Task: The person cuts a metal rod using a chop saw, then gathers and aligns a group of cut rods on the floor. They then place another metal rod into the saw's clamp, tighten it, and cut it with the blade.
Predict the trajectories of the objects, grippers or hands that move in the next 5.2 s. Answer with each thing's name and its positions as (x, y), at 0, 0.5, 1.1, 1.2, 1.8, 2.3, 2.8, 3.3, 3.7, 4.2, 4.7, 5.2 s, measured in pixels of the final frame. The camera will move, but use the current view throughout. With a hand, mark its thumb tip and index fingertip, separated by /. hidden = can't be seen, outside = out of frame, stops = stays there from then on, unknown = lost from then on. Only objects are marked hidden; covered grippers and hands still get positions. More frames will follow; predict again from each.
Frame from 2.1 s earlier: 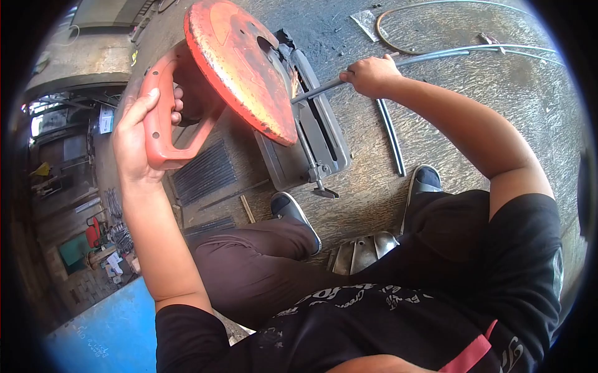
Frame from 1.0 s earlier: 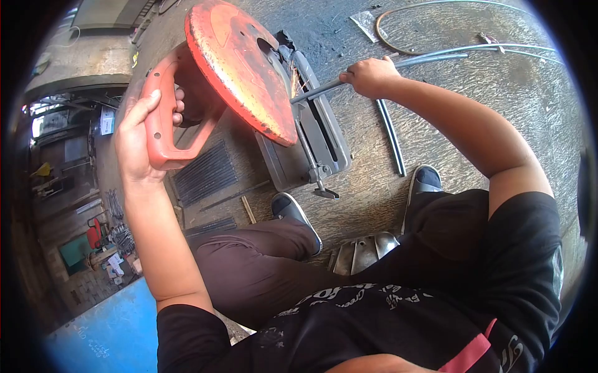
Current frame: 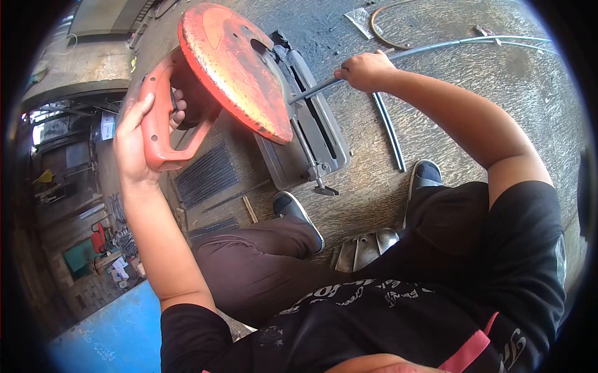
short metal rod: (374, 63) (375, 63) (374, 64) (373, 65) (368, 101) (342, 138) (335, 152) (335, 148) (338, 138) (338, 145) (340, 142) (341, 138)
chop saw with orange head: (235, 87) (235, 87) (235, 87) (235, 87) (234, 88) (221, 79) stops
left hand: (149, 93)/(165, 79) (149, 94)/(165, 79) (148, 92)/(165, 77) (149, 93)/(165, 78) (147, 93)/(166, 78) (123, 61)/(148, 55) stops
right hand: (338, 74)/(348, 77) (338, 75)/(348, 76) (340, 79)/(351, 79) (341, 79)/(352, 78) (354, 91)/(358, 107) (332, 118)/(334, 138) (317, 131)/(325, 150) (316, 129)/(321, 142) (319, 121)/(324, 132) (319, 122)/(318, 137) (318, 122)/(322, 131) (317, 122)/(324, 124)

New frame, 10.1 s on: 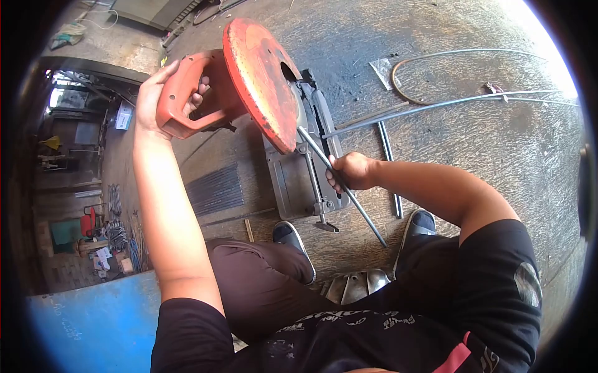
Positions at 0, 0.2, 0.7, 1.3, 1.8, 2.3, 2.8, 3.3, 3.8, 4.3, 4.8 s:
short metal rod: (342, 183) (343, 182) (347, 180) (357, 116) (106, 309) (84, 253) hidden (129, 270) (220, 202) (352, 175) (342, 192)
chop saw with orange head: (256, 97) (256, 97) (255, 96) (253, 95) (234, 107) (234, 107) (234, 107) (234, 107) (234, 107) (251, 102) (254, 100)
right hand: (327, 159)/(329, 177) (328, 158)/(329, 176) (327, 161)/(334, 169) (350, 89)/(347, 125) (73, 282)/(108, 278) (147, 263)/(147, 226) (52, 266)/(109, 199) (179, 279)/(197, 254) (200, 195)/(215, 196) (352, 153)/(344, 160) (337, 176)/(332, 183)

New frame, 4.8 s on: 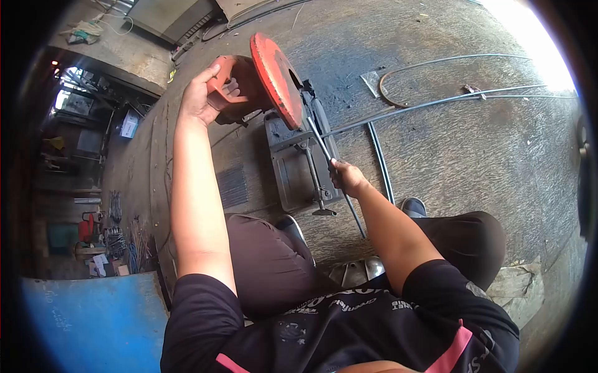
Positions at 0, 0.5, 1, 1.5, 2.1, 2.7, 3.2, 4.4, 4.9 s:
short metal rod: (338, 174) (339, 178) (340, 177) (340, 175) (342, 158) (387, 86) (372, 92) (377, 104) (374, 106)
right hand: (333, 159)/(329, 167) (333, 164)/(330, 174) (332, 162)/(334, 170) (330, 162)/(335, 168) (342, 150)/(338, 159) (367, 84)/(375, 88) (349, 99)/(348, 100) (348, 107)/(355, 106) (349, 106)/(352, 105)

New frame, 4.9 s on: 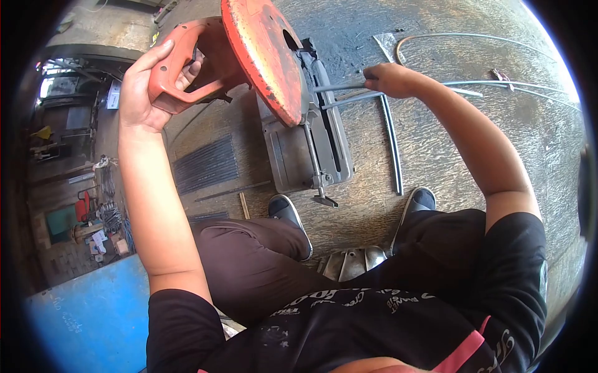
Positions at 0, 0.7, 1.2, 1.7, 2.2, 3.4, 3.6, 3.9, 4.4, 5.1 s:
short metal rod: (397, 86) (394, 82) (395, 84) (394, 80) (372, 122) (337, 164) (338, 167) (337, 166) (341, 164) (347, 157)
right hand: (365, 83)/(367, 80) (355, 82)/(358, 79) (354, 86)/(358, 84) (352, 83)/(355, 82) (352, 116)/(353, 114) (321, 150)/(328, 144) (320, 156)/(330, 148) (320, 153)/(329, 141) (324, 145)/(328, 143) (331, 140)/(334, 140)

